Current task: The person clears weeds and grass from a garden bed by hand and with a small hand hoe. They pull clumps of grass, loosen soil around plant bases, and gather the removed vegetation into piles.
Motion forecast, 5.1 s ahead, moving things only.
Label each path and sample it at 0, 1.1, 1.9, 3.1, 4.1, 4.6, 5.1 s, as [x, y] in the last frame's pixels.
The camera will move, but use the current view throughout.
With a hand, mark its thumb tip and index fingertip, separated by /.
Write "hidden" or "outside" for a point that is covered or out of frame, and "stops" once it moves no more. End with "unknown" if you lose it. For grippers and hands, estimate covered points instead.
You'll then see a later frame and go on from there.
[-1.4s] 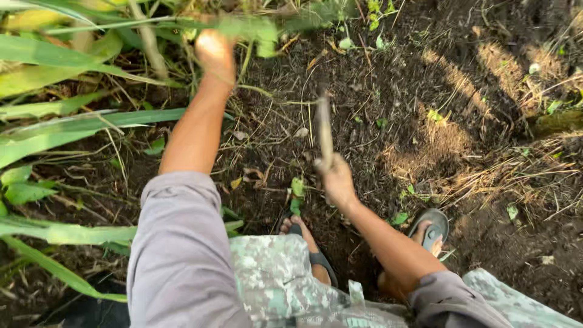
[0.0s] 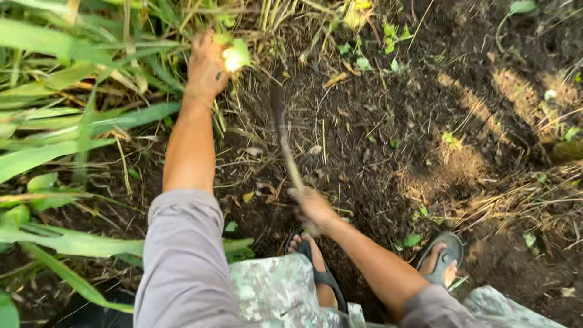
wooden-handled sickle hoe: [284, 146] [269, 143] [279, 120] [373, 108] hidden hidden hidden
large clump of long grass: [210, 23] [191, 37] [215, 27] [237, 49] [385, 47] [371, 50] outside
left hand: [224, 54]/[226, 35] [209, 59]/[211, 29] [222, 53]/[225, 61] [257, 113]/[234, 97] [391, 178]/[378, 165] [363, 163]/[329, 153] [579, 137]/[370, 138]
right hand: [296, 178]/[298, 189] [282, 178]/[283, 191] [290, 152]/[291, 162] [252, 96]/[260, 91] [420, 114]/[428, 90] [398, 116]/[405, 95] outside/[568, 171]

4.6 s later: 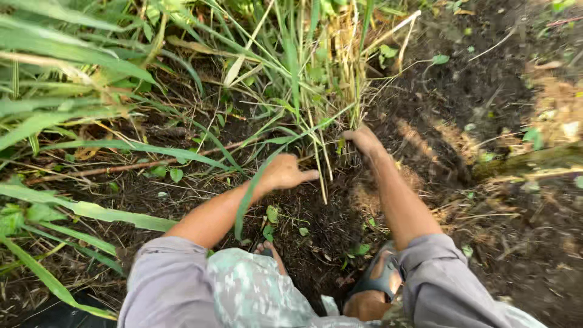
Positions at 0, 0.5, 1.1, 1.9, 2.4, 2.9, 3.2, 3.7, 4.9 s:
left hand: [314, 177]/[290, 169] [378, 133]/[288, 143] unknown
right hand: [342, 138]/[351, 123] [407, 166]/[402, 162] unknown

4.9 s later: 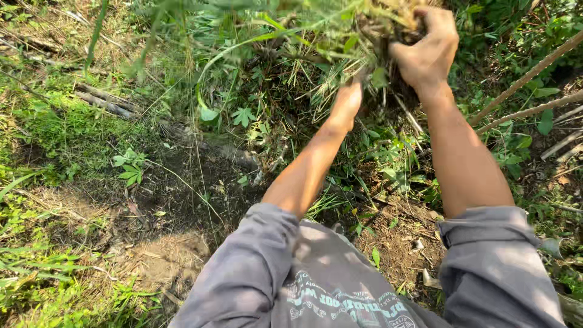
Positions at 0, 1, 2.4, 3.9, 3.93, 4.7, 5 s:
large clump of long grass: [305, 36] [314, 12] [238, 224] [238, 224] [238, 224] [238, 224] hidden
left hand: [366, 71]/[363, 79] [307, 115]/[308, 111] [272, 228]/[273, 219] [303, 245]/[313, 224] [304, 250]/[314, 230] outside outside
right hand: [402, 45]/[418, 15] [409, 58]/[412, 42] [296, 214]/[300, 203] [316, 237]/[333, 228] [316, 244]/[332, 235] outside outside

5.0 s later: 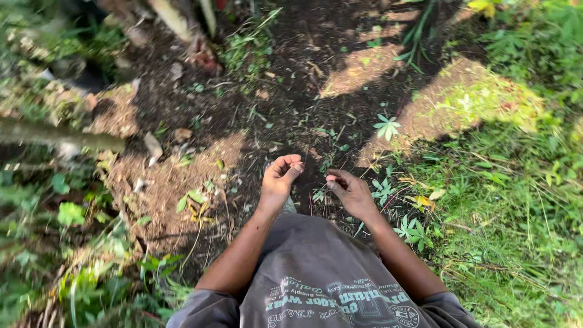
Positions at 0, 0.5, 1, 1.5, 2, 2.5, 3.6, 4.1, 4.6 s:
left hand: [298, 166]/[299, 159] [345, 33]/[347, 31] outside outside outside outside outside outside outside
right hand: [330, 184]/[329, 172] [369, 65]/[371, 58] outside outside outside outside outside outside outside

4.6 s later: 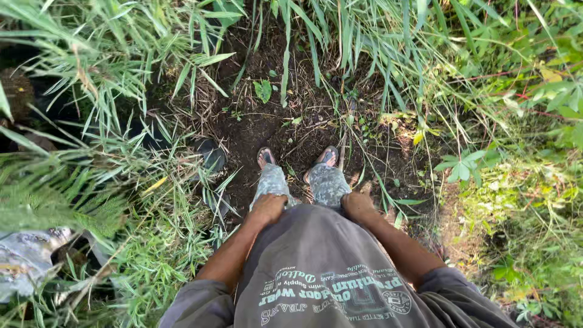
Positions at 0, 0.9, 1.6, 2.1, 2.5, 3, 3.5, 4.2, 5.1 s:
left hand: [279, 208]/[284, 203] [284, 177]/[284, 170] [272, 125]/[251, 118] [276, 126]/[251, 116] [271, 126]/[251, 115] [275, 128]/[253, 117] [271, 124]/[252, 115] [272, 126]/[252, 114] [239, 89]/[234, 84]
right hand: [347, 205]/[348, 206] [315, 223]/[315, 224] [251, 71]/[261, 47] [277, 98]/[276, 87] [240, 95]/[233, 77] [243, 85]/[241, 83] [246, 107]/[244, 101] [241, 92]/[244, 94] [284, 124]/[288, 123]

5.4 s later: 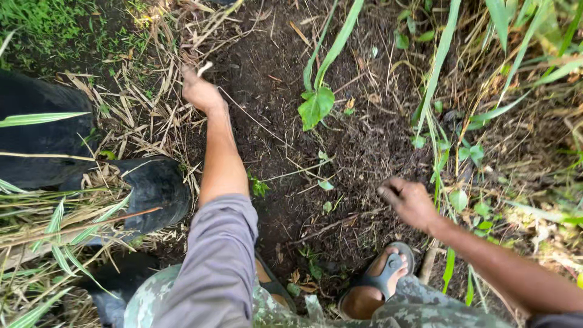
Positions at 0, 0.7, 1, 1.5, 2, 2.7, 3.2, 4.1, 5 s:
small bundle of weeds and soil debris: hidden hidden hidden [395, 125] [382, 136] [395, 152] [391, 152] [353, 128] [382, 133]
small pale plant scrap: [204, 68] [175, 174] [231, 159] hidden hidden hidden hidden hidden hidden
left hand: [195, 69]/[212, 81] [167, 172]/[189, 175] [227, 163]/[240, 162] [395, 144]/[386, 122] [369, 134]/[374, 122] [402, 131]/[399, 140] [381, 174]/[372, 163] [356, 136]/[353, 127] [357, 129]/[360, 123]
right hand: [379, 190]/[382, 189] [195, 123]/[202, 135] [234, 131]/[233, 132] [456, 138]/[442, 138] [422, 155]/[440, 152] [381, 197]/[381, 204] [383, 160]/[395, 143] [360, 142]/[367, 101] [390, 150]/[394, 134]

